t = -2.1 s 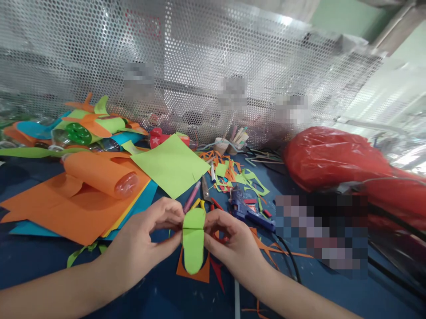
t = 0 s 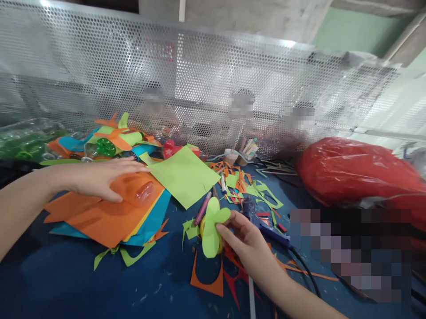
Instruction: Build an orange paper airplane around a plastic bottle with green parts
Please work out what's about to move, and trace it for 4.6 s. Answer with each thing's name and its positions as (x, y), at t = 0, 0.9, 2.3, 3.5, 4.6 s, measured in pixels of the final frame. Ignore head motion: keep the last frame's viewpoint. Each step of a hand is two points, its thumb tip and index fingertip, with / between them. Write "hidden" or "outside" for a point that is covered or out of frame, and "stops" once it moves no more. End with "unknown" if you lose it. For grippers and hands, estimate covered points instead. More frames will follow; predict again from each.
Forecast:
green paper tail piece: (212, 226) (226, 233) stops
bottle airplane wrapped in orange paper: (130, 184) (175, 221) (169, 206) (169, 210) (171, 209)
blue hot glue gun: (258, 222) hidden (257, 212) (254, 217) (267, 196)
left hand: (120, 188)/(148, 169) (205, 233)/(201, 208) (196, 215)/(191, 197) (194, 219)/(194, 195) (195, 218)/(191, 202)
right hand: (217, 223)/(220, 227) (235, 229)/(228, 224) (238, 218)/(235, 225) (235, 220)/(226, 220) (250, 202)/(253, 215)

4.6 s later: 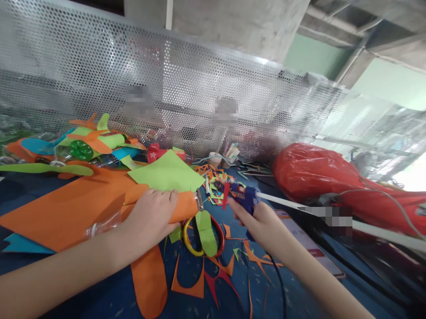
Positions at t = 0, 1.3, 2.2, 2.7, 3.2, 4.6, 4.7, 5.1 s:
green paper tail piece: (206, 233) (217, 211) (203, 229) (204, 230) (203, 230) (220, 191) (221, 190) (221, 181)
bottle airplane wrapped in orange paper: (152, 213) (156, 222) (153, 229) (155, 228) (154, 228) (184, 194) (185, 193) (185, 189)
blue hot glue gun: (242, 196) hidden hidden hidden (256, 233) stops
left hand: (177, 220)/(173, 205) (182, 235)/(182, 212) (184, 243)/(186, 222) (184, 243)/(187, 220) (183, 245)/(188, 219) (158, 172)/(163, 184) (158, 186)/(166, 178) (156, 178)/(166, 172)
right hand: (228, 201)/(230, 214) (221, 210)/(219, 207) (208, 226)/(211, 228) (206, 227)/(209, 228) (203, 227)/(204, 226) (225, 192)/(213, 190) stops

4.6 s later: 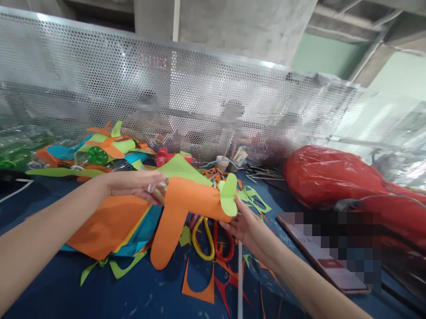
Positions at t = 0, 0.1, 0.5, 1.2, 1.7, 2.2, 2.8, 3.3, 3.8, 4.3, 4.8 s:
green paper tail piece: (228, 195) (229, 194) (229, 185) (221, 203) (218, 198) (188, 171) (184, 172) (184, 165) (185, 163) (184, 164) (181, 166)
bottle airplane wrapped in orange paper: (193, 198) (194, 197) (195, 193) (186, 200) (183, 199) (162, 177) (161, 174) (163, 173) (165, 173) (164, 173) (158, 175)
left hand: (168, 176)/(172, 188) (168, 189)/(175, 181) (166, 182)/(175, 176) (169, 195)/(175, 193) (165, 191)/(168, 193) (150, 175)/(155, 170) (149, 170)/(148, 166) (150, 170)/(151, 167) (153, 172)/(150, 167) (149, 167)/(145, 160) (186, 218)/(187, 205)
right hand: (233, 196)/(221, 194) (233, 196)/(220, 195) (234, 196)/(222, 194) (226, 208)/(224, 195) (227, 204)/(223, 194) (221, 211)/(221, 203) (218, 216)/(216, 206) (216, 218)/(214, 209) (216, 219)/(212, 211) (211, 237)/(204, 234) (212, 241)/(204, 239)

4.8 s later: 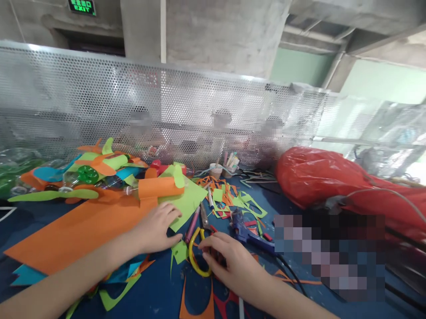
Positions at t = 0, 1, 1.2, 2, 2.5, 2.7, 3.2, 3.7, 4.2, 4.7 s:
large green paper sheet: (182, 200) (183, 196) (181, 197) (168, 189) (181, 202) stops
small green paper rectangle: (218, 195) (218, 195) (218, 195) (218, 195) (218, 195) (218, 195) (201, 185) (187, 196) (183, 207) (194, 191)
left hand: (181, 232)/(181, 217) (171, 205)/(173, 209) (165, 198)/(167, 202) (154, 189)/(157, 193) unknown
right hand: (208, 254)/(200, 253) (209, 253)/(200, 252) (210, 253)/(199, 252) (209, 255)/(199, 254) (213, 241)/(203, 233) (224, 209)/(215, 193) (205, 189)/(202, 188) (192, 200)/(190, 181) (187, 211)/(196, 209) (202, 189)/(209, 192)

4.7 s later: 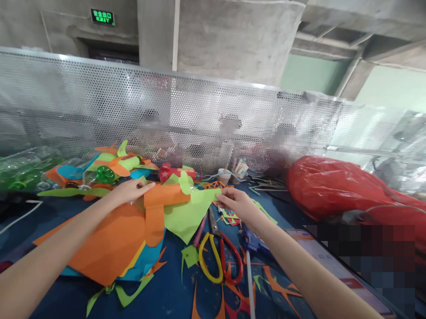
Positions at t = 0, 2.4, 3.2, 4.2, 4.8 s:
bottle airplane wrapped in orange paper: (164, 195) (183, 242) (162, 202) (156, 206) (156, 206)
small green paper rectangle: (206, 197) (179, 234) (207, 206) (201, 207) (185, 188)
left hand: (153, 186)/(144, 191) (173, 236)/(168, 222) (152, 196)/(147, 200) (201, 212)/(196, 215) (189, 189)/(188, 193)
right hand: (214, 196)/(220, 199) (201, 231)/(191, 233) (219, 201)/(211, 203) (213, 226)/(222, 228) (210, 257)/(224, 254)

